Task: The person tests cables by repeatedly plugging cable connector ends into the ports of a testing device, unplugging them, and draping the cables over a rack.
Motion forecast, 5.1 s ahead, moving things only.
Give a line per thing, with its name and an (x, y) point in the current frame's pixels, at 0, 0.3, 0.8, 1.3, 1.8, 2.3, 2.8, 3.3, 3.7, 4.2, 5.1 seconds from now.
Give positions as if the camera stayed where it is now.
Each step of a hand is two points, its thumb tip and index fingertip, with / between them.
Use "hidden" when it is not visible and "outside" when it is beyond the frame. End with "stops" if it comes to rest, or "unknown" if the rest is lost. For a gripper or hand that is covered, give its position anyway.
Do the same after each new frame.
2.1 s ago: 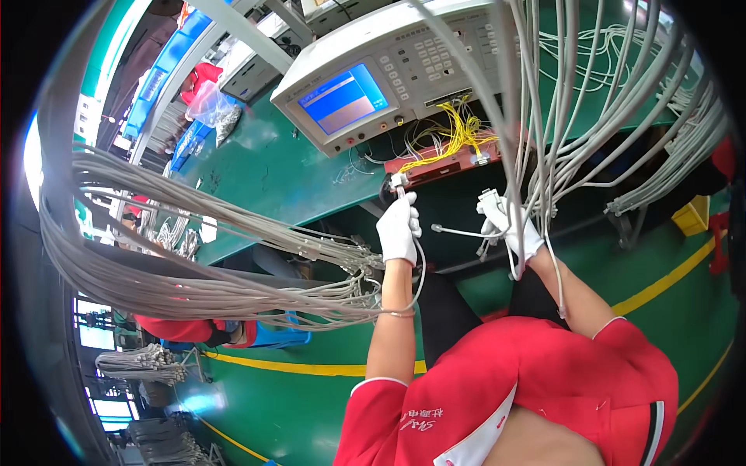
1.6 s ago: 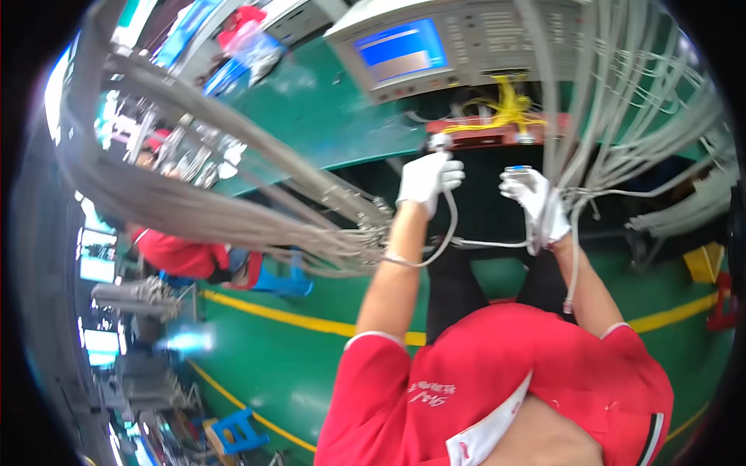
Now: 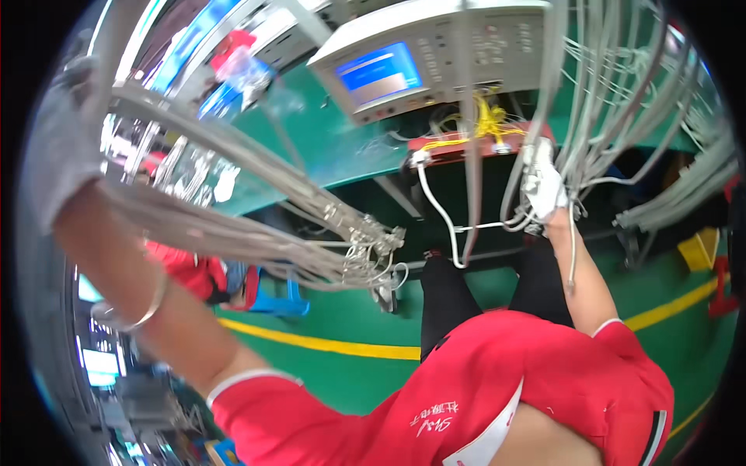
grey cable with connectors: (441, 212) (440, 199) (440, 199) (440, 199) (440, 199) (440, 199) (440, 199) (478, 230) (456, 187) (522, 127) (517, 118)
grey cable with connectors: hidden (341, 119) (408, 178) (462, 182) (325, 131) (333, 135) (350, 135) (380, 118) (367, 134) (362, 153) (355, 177)
left hand: (103, 56)/(102, 57) (377, 212)/(374, 207) (411, 242)/(413, 242) (429, 248)/(426, 252) (446, 273)/(442, 266) (443, 260)/(451, 268) (442, 246)/(445, 245) (418, 161)/(426, 169) (424, 183)/(421, 183) (421, 175)/(432, 181) (96, 166)/(186, 61)
right hand: (539, 152)/(533, 161) (457, 226)/(453, 221) (442, 230)/(443, 236) (469, 248)/(471, 250) (438, 261)/(438, 257) (482, 217)/(477, 223) (478, 214)/(479, 207) (533, 162)/(530, 156) (515, 193)/(509, 192) (500, 206)/(494, 214) (518, 168)/(512, 173)

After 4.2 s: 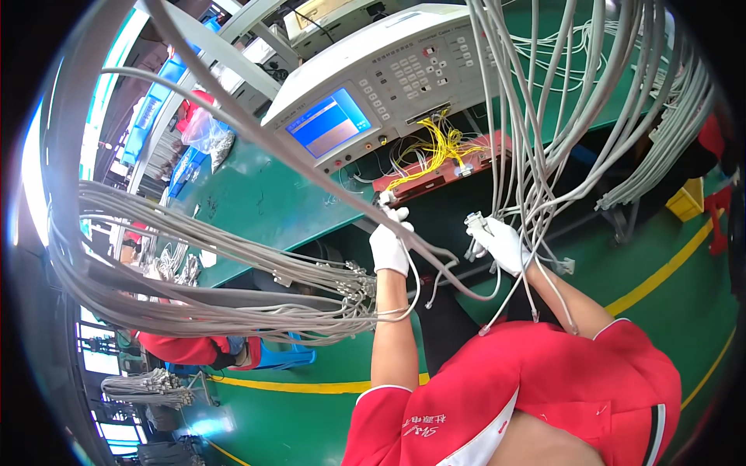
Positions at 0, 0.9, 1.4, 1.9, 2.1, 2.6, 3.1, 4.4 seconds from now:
grey cable with connectors: (492, 140) (483, 137) (474, 135) hidden hidden hidden hidden hidden
grey cable with connectors: (338, 192) (334, 219) (422, 248) (408, 249) stops
grey cable with connectors: hidden hidden hidden hidden hidden (190, 196) (317, 189) (332, 209)
left hand: (399, 206)/(411, 209) (84, 264)/(149, 136) outside (55, 211)/(54, 205) unknown
right hand: (482, 224)/(477, 233) (493, 183)/(489, 188) (496, 172)/(489, 183) (494, 275)/(504, 274) (500, 317)/(494, 314) (388, 254)/(402, 206) (425, 271)/(426, 273) (453, 246)/(454, 239)

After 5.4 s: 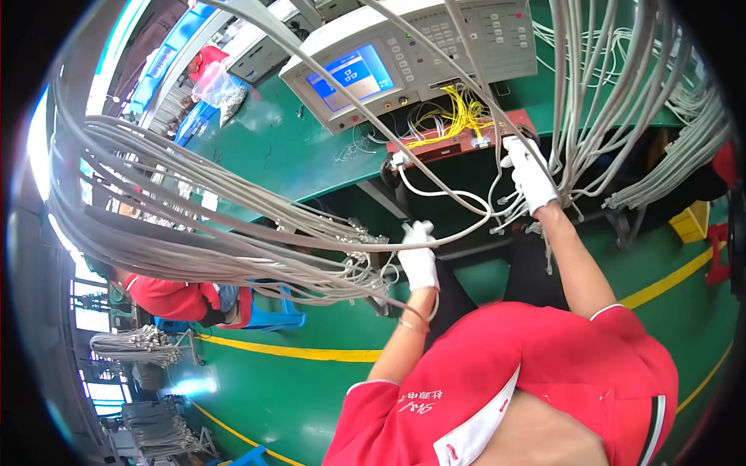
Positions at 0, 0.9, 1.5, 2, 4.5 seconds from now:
grey cable with connectors: (437, 193) (433, 82) (425, 78) (425, 78) hidden
grey cable with connectors: (338, 245) (362, 151) (341, 140) (406, 97) (424, 207)
left hand: (417, 220)/(430, 224) (399, 186)/(398, 183) (403, 164)/(414, 166) (277, 140)/(299, 112) (411, 253)/(412, 256)
right hand: (518, 146)/(512, 144) (497, 169)/(490, 173) (508, 169)/(501, 169) (498, 160)/(494, 149) (447, 247)/(443, 231)

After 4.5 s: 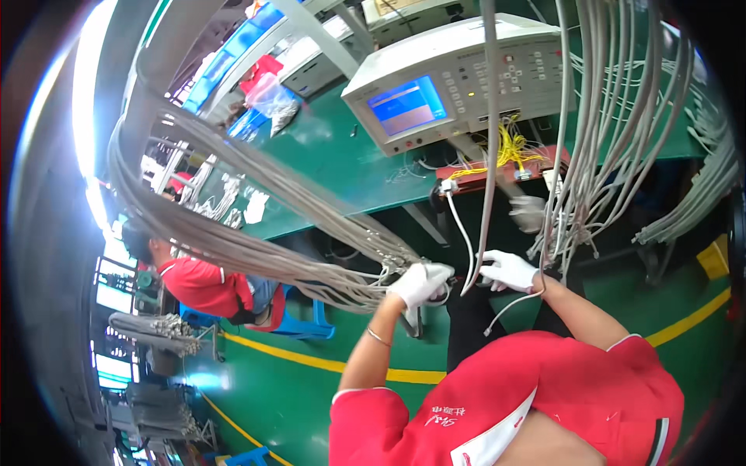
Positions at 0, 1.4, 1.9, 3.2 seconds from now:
grey cable with connectors: (464, 233) (464, 233) (464, 233) (480, 240)
grey cable with connectors: (490, 169) (381, 184) (457, 161) (383, 183)
left hand: (449, 275)/(448, 279) (448, 271)/(459, 282) (421, 301)/(428, 299) (456, 263)/(458, 260)
right hand: (482, 272)/(479, 258) (522, 238)/(522, 246) (541, 223)/(538, 226) (541, 188)/(537, 186)

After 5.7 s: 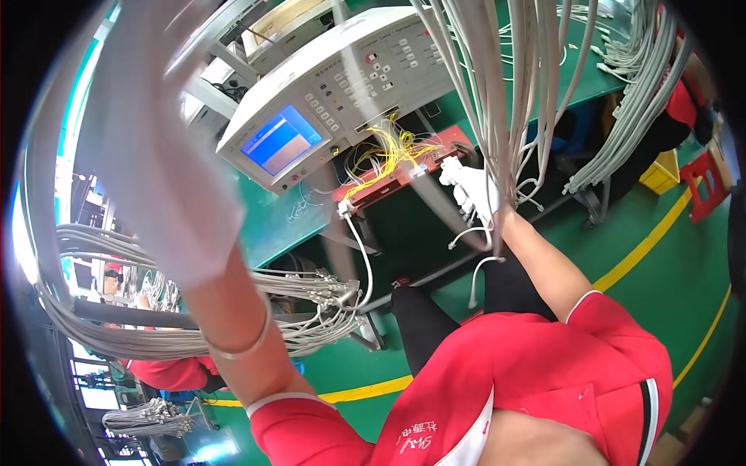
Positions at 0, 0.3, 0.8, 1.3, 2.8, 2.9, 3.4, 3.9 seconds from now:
grey cable with connectors: (365, 256) (366, 254) (364, 253) (364, 253) (364, 248) (331, 172) (265, 193) hidden
grey cable with connectors: hidden hidden (120, 300) (185, 201) (441, 277) (448, 257) (451, 261) (296, 232)
right hand: (449, 168)/(447, 181) (455, 169)/(444, 177) (518, 293)/(514, 289) (346, 315)/(338, 274) (432, 177)/(429, 158) (442, 177)/(440, 161) (436, 189)/(433, 182) (427, 203)/(426, 211)

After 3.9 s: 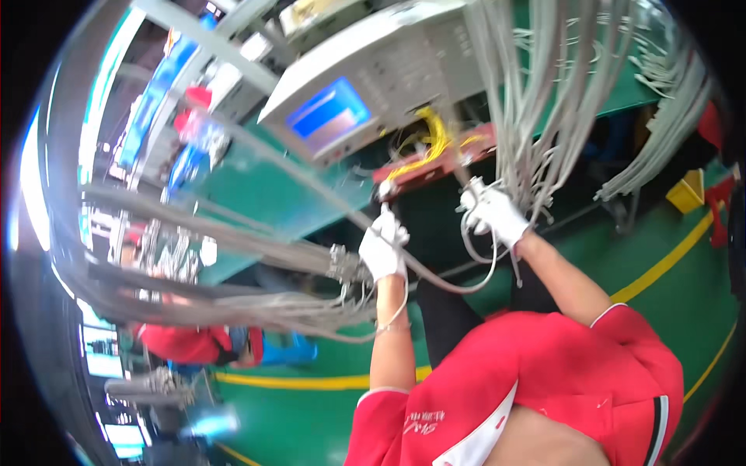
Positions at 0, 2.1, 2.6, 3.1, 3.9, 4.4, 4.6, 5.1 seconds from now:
grey cable with connectors: (350, 210) (423, 245) (421, 247) (386, 230) (386, 230) (386, 230) (386, 230) (447, 251)
grey cable with connectors: hidden hidden hidden hidden (371, 231) (423, 136) (401, 167) (409, 146)
right hand: (471, 199)/(469, 207) (488, 175)/(483, 175) (483, 162)/(486, 172) (400, 262)/(400, 233) (415, 235)/(423, 240) (450, 219)/(444, 205) (454, 193)/(450, 168) (508, 161)/(501, 164)

